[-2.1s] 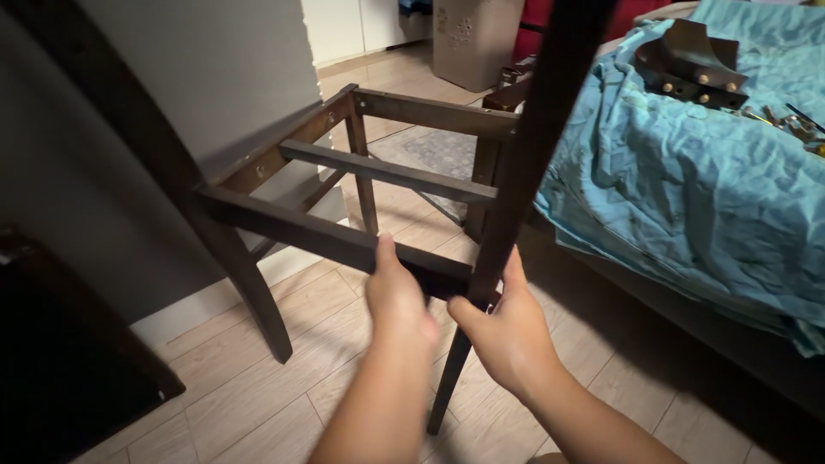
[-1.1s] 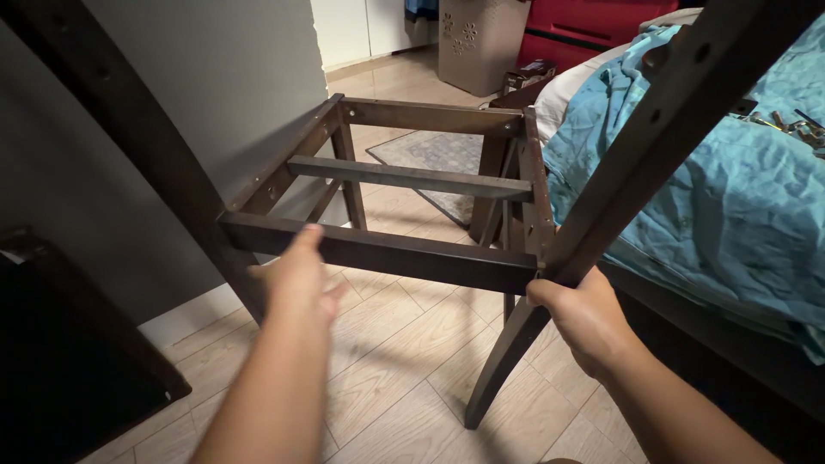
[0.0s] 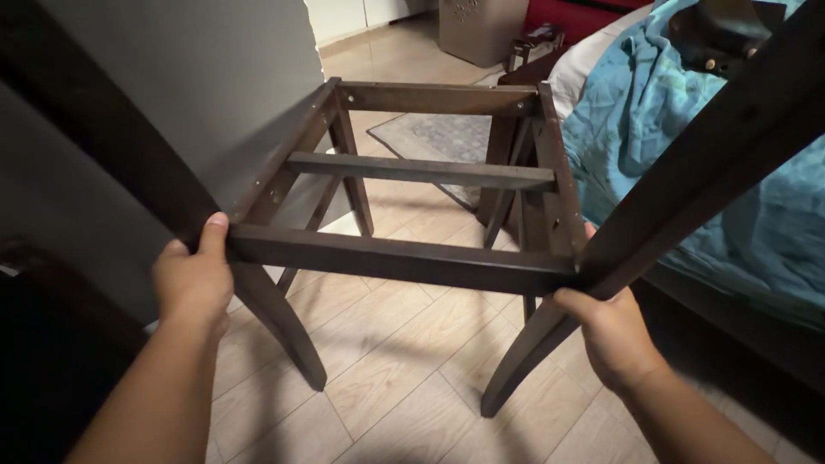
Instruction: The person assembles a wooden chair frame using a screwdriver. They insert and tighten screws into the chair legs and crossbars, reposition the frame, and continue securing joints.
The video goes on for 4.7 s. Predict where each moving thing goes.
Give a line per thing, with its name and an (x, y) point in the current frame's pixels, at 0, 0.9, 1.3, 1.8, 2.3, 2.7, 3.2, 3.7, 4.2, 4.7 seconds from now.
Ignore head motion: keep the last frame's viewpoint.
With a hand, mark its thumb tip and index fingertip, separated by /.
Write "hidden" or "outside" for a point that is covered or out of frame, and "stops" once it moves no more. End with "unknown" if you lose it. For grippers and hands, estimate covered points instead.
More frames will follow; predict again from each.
dark wooden chair frame: (420, 171) (411, 179) (420, 184) (420, 170) (443, 163) (431, 190) (407, 190) (393, 220) (368, 196) (380, 208)
left hand: (216, 214)/(217, 233) (221, 230)/(218, 252) (231, 234)/(225, 256) (230, 238)/(225, 256) (267, 228)/(253, 239) (249, 310)/(261, 286) (256, 312)/(261, 308) (230, 296)/(227, 280) (223, 294)/(216, 266) (228, 276)/(221, 249)
right hand: (558, 298)/(576, 230) (583, 300)/(599, 215) (577, 299)/(603, 214) (582, 295)/(610, 221) (642, 288)/(644, 250) (678, 279)/(687, 282) (590, 293)/(604, 277) (681, 244)/(712, 206) (578, 249)/(592, 225) (574, 306)/(580, 293)

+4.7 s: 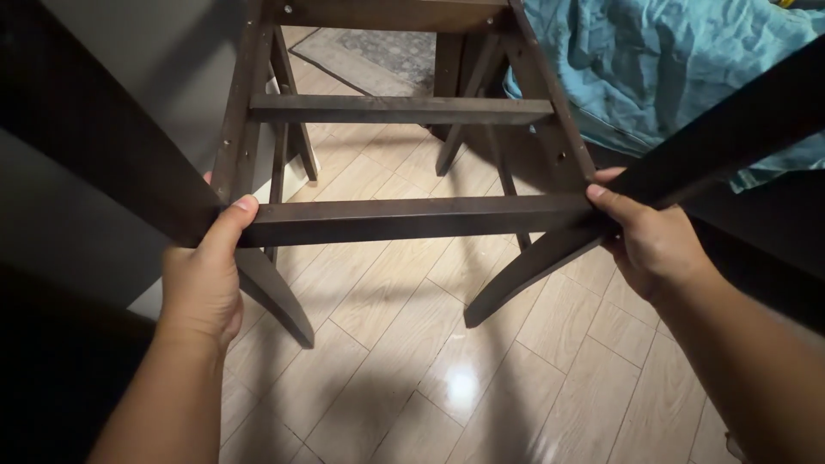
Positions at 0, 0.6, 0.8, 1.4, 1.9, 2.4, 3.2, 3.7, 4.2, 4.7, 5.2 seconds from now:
dark wooden chair frame: (400, 111) (410, 112) (411, 131) (436, 116) (422, 110) (413, 125) (414, 182) (424, 244) (437, 196) (257, 289) (269, 307)
left hand: (247, 203)/(220, 177) (256, 168)/(243, 172) (269, 163)/(247, 156) (277, 111)/(230, 100) (311, 133)/(284, 110) (337, 146)/(275, 87) (420, 163)/(389, 76) (448, 179)/(409, 120) (456, 178)/(432, 109) (492, 190)/(461, 102) (499, 214)/(471, 151)
right hand: (592, 191)/(595, 180) (593, 216)/(598, 211) (581, 227)/(586, 225) (586, 233)/(589, 232) (586, 246)/(588, 249) (561, 256)/(561, 253) (543, 291)/(532, 287) (530, 297)/(522, 304) (538, 307)/(535, 301) (535, 303)/(531, 298) (528, 310)/(519, 303)

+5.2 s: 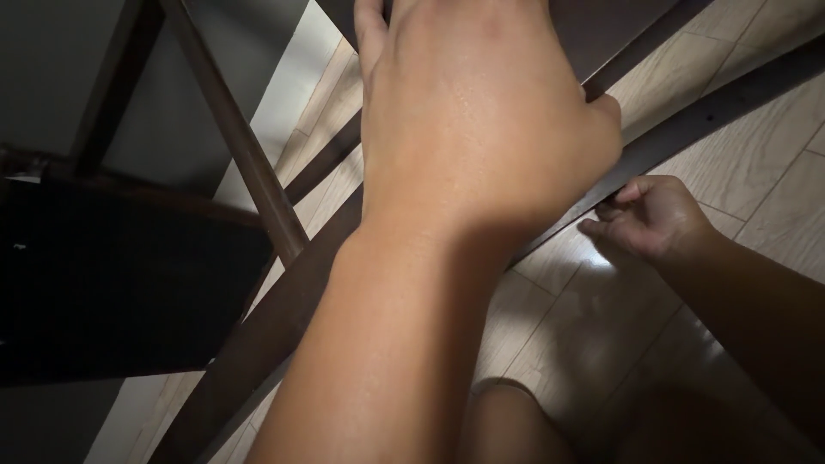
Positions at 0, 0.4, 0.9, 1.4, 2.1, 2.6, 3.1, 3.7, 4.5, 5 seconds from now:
dark wooden chair frame: (348, 206) (363, 210) (507, 11) (451, 40) (439, 76) (477, 91) (470, 70) (501, 79) (502, 77) (551, 73)
black and yellow T-handle hex driver: hidden hidden hidden hidden outside outside outside outside (739, 1) outside
left hand: (572, 104)/(540, 17) (562, 121)/(540, 4) (586, 99)/outside (602, 129)/(606, 82) (707, 136)/(686, 131) (712, 131)/(686, 129) (649, 119)/(621, 119) (612, 183)/(613, 153) (589, 209)/(575, 167) (667, 193)/(658, 130)
right hand: (623, 194)/(614, 184) (604, 194)/(582, 168) outside (696, 78)/(673, 80) outside outside outside (729, 43)/(749, 51) (675, 56)/(715, 66) (811, 75)/(783, 76)

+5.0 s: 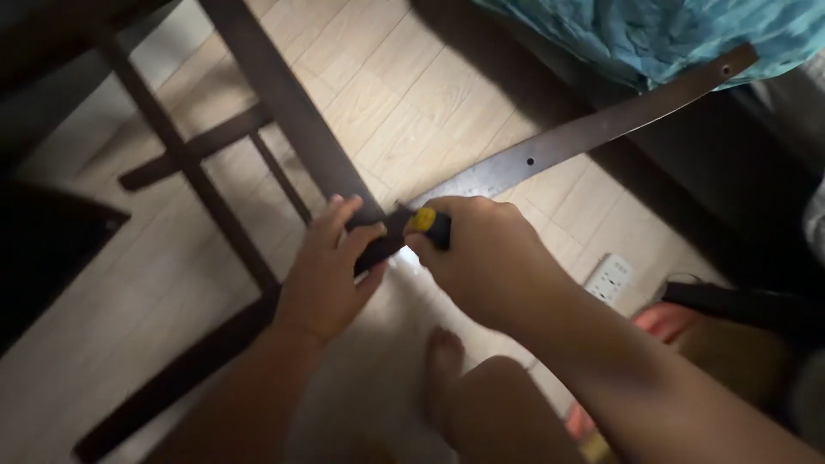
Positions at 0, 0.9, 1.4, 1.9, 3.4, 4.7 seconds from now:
dark wooden chair frame: (322, 161) (353, 144) stops
black and yellow T-handle hex driver: (438, 229) (451, 225) (445, 217) (453, 192) (420, 215) (384, 237)
left hand: (382, 264)/(378, 225) (351, 267)/(373, 194) (354, 271)/(371, 193) (355, 266)/(376, 199) (395, 219)/(380, 216) (377, 255)/(367, 235)
right hand: (411, 242)/(417, 227) (419, 225)/(419, 213) (414, 217)/(416, 212) (420, 191)/(415, 201) (429, 211)/(417, 223) (399, 211)/(459, 222)

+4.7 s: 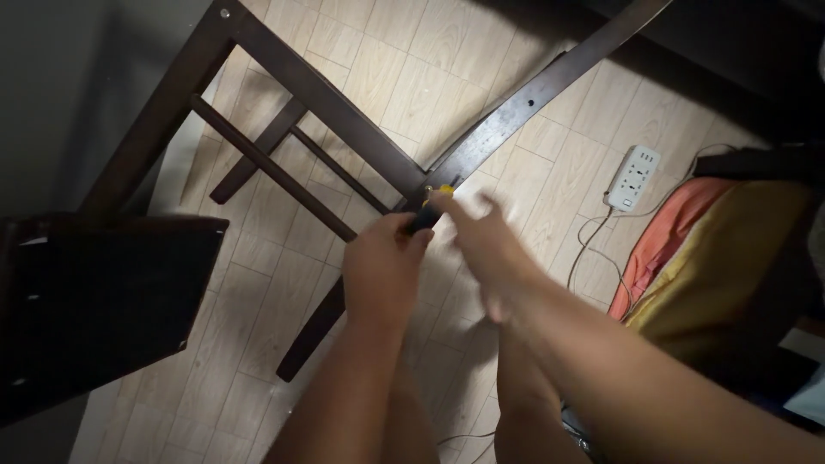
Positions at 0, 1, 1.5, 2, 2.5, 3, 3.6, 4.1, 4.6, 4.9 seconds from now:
black and yellow T-handle hex driver: (428, 214) (434, 204) (434, 200) (436, 212) (448, 208) (411, 203) (438, 192) (432, 196) (419, 191) (419, 193)
left hand: (429, 231)/(415, 217) (428, 239)/(427, 239) (427, 207)/(416, 183) (422, 222)/(419, 231) (424, 218)/(419, 203) (403, 205)/(400, 176) (436, 245)/(434, 227) (429, 226)/(415, 215) (406, 225)/(377, 207) (412, 207)/(400, 185)
right hand: (434, 195)/(480, 180) (417, 219)/(445, 194) (444, 220)/(450, 163) (429, 220)/(428, 190) (454, 208)/(448, 158) (434, 215)/(410, 188) (429, 211)/(439, 193) (457, 213)/(446, 147) (423, 207)/(417, 179) (422, 208)/(447, 153)

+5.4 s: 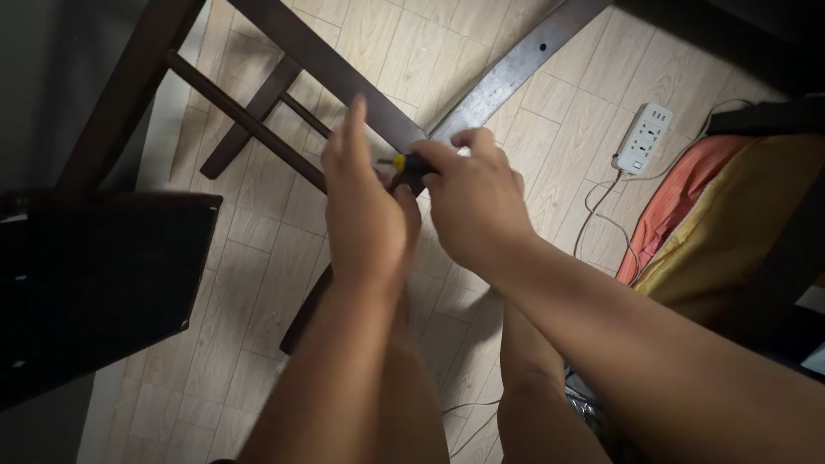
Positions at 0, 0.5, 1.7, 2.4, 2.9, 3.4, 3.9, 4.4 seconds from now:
black and yellow T-handle hex driver: (420, 166) (420, 158) (422, 165) (406, 180) (405, 173) (401, 170) (387, 184) (417, 160)
left hand: (401, 178)/(359, 102) (427, 195)/(430, 201) (423, 193)/(400, 188) (402, 193)/(383, 174) (401, 211)/(359, 162) (403, 202)/(391, 210) (390, 191)/(380, 156) (415, 185)/(401, 190)
right hand: (430, 175)/(414, 144) (425, 184)/(435, 161) (431, 182)/(453, 125) (425, 194)/(434, 153) (411, 198)/(407, 159) (397, 179)/(426, 140) (412, 199)/(383, 154) (394, 172)/(412, 179)

